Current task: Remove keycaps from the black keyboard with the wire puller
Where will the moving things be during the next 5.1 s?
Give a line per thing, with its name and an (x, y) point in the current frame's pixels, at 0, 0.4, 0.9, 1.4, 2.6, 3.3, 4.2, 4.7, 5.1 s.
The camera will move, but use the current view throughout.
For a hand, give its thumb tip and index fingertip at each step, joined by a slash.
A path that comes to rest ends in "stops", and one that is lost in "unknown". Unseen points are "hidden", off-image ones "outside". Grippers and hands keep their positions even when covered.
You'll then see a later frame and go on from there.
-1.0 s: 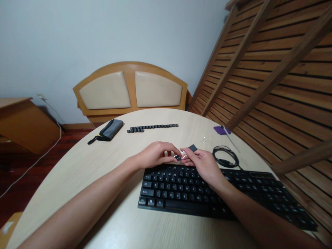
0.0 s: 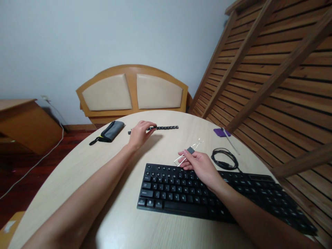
wire keycap puller: (190, 150) (190, 151) (190, 151) (189, 151) (184, 160) (184, 161) (185, 159) (192, 151) (193, 150)
black keycap: (154, 128) (146, 131) stops
left hand: (155, 129)/(156, 127) (147, 133)/(148, 131) (146, 133)/(146, 130) (145, 133)/(146, 130) (169, 171)/(176, 172) (170, 171)/(176, 172) (167, 169)/(174, 170) (181, 169)/(176, 165) (180, 166)/(179, 162)
right hand: (181, 150)/(177, 156) (181, 150)/(177, 156) (181, 151)/(177, 156) (181, 150)/(176, 157) (179, 162)/(179, 172) (178, 163)/(179, 174) (179, 162)/(178, 172) (183, 152)/(180, 160) (185, 149)/(179, 157)

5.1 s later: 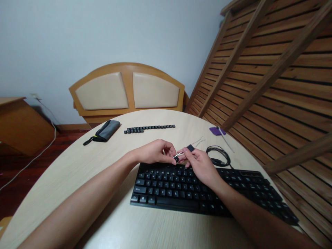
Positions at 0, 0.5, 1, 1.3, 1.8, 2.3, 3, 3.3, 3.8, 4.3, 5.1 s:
wire keycap puller: (190, 148) (191, 148) (191, 147) (191, 147) (190, 148) (189, 148) (188, 148) (189, 148) (180, 150) (161, 152) (157, 152)
black keyboard: (207, 192) (207, 192) (207, 192) (207, 192) (207, 192) (207, 192) (207, 192) (207, 192) (204, 190) (192, 185) (192, 185)
black keycap: (176, 158) (177, 157) (177, 157) (178, 157) (157, 128) (146, 130) stops
left hand: (177, 164)/(175, 160) (177, 161)/(181, 156) (176, 160)/(182, 158) (178, 160)/(183, 157) (158, 131)/(158, 127) (147, 131)/(148, 129) (145, 131)/(146, 129) (146, 132)/(148, 128) (169, 146)/(172, 147) (161, 156)/(162, 152) (159, 154)/(157, 155)
right hand: (181, 148)/(176, 155) (183, 146)/(178, 156) (182, 145)/(176, 152) (182, 146)/(177, 153) (180, 146)/(176, 153) (180, 147)/(175, 154) (180, 147)/(175, 154) (180, 147)/(175, 154) (172, 150)/(169, 157) (158, 156)/(157, 164) (170, 171)/(165, 168)

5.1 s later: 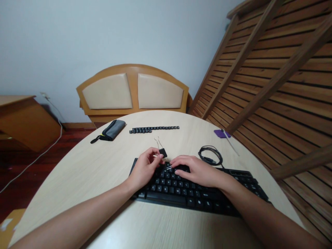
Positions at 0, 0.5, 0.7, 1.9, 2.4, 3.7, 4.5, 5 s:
wire keycap puller: (162, 153) (163, 153) (163, 154) (166, 161) (163, 160) (163, 156) (158, 151) (157, 151)
black keycap: hidden hidden hidden hidden hidden (166, 171) (166, 138) (154, 131)
left hand: (164, 155)/(162, 155) (165, 155)/(164, 155) (165, 155)/(164, 156) (169, 164)/(163, 169) (165, 165)/(162, 170) (166, 159)/(162, 164) (161, 154)/(159, 159) (160, 153)/(157, 159)
right hand: (176, 172)/(170, 168) (179, 181)/(168, 164) (174, 177)/(166, 164) (171, 171)/(167, 172) (168, 175)/(166, 172) (168, 174)/(164, 170) (167, 140)/(164, 137) (156, 132)/(154, 130)

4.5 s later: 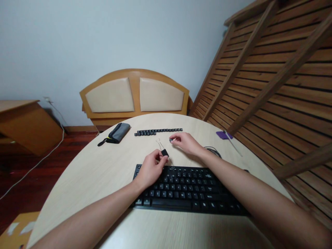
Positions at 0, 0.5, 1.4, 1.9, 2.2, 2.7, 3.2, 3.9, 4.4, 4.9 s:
wire keycap puller: (164, 153) (164, 152) (164, 152) (165, 152) (168, 154) (172, 158) (174, 161) (175, 164) (174, 160) (172, 159)
black keycap: (171, 140) (159, 133) stops
left hand: (167, 156)/(166, 160) (167, 155)/(164, 160) (167, 155)/(164, 160) (168, 155)/(165, 160) (171, 158)/(169, 162) (174, 162)/(172, 168) (176, 166)/(172, 172) (177, 168)/(173, 172) (176, 164)/(173, 170) (175, 164)/(173, 168)
right hand: (172, 142)/(169, 140) (160, 135)/(159, 133) (159, 135)/(157, 132) (165, 142)/(162, 138) (181, 165)/(179, 166) (184, 180)/(178, 170) (182, 179)/(179, 174) (179, 177)/(179, 175) (179, 177)/(179, 174) (180, 177)/(176, 169)

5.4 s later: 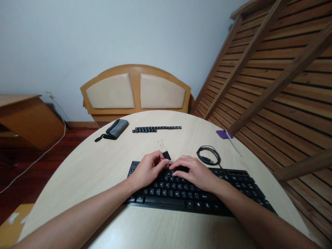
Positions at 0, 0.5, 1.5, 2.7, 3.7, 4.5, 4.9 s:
black keycap: (171, 171) (171, 170) hidden (161, 130) stops
right hand: (172, 175)/(169, 171) (173, 171)/(170, 168) (173, 171)/(170, 169) (162, 132)/(159, 129) (159, 131)/(158, 128) (187, 182)/(178, 167) (178, 182)/(173, 166)

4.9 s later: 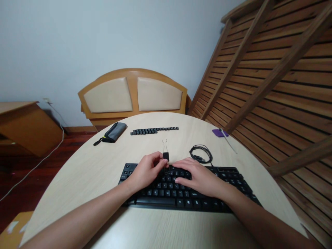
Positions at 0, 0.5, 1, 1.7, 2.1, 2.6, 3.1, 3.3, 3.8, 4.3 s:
wire keycap puller: (166, 156) (165, 158) (169, 164) (165, 156) (165, 158) (166, 158) (163, 155) stops
black keycap: hidden hidden hidden (169, 169) (170, 171) (170, 173) (175, 157) (172, 142) (161, 130) (160, 131)
left hand: (168, 160)/(167, 166) (169, 162)/(166, 167) (171, 169)/(167, 174) (167, 160)/(164, 165) (169, 163)/(165, 168) (169, 163)/(164, 168) (165, 158)/(163, 164) stops
right hand: (176, 181)/(170, 166) (174, 180)/(170, 171) (173, 177)/(172, 173) (170, 173)/(170, 170) (171, 175)/(170, 166) (170, 176)/(168, 172) (175, 159)/(174, 157) (172, 144)/(170, 140) (162, 133)/(160, 131) (161, 132)/(159, 130)

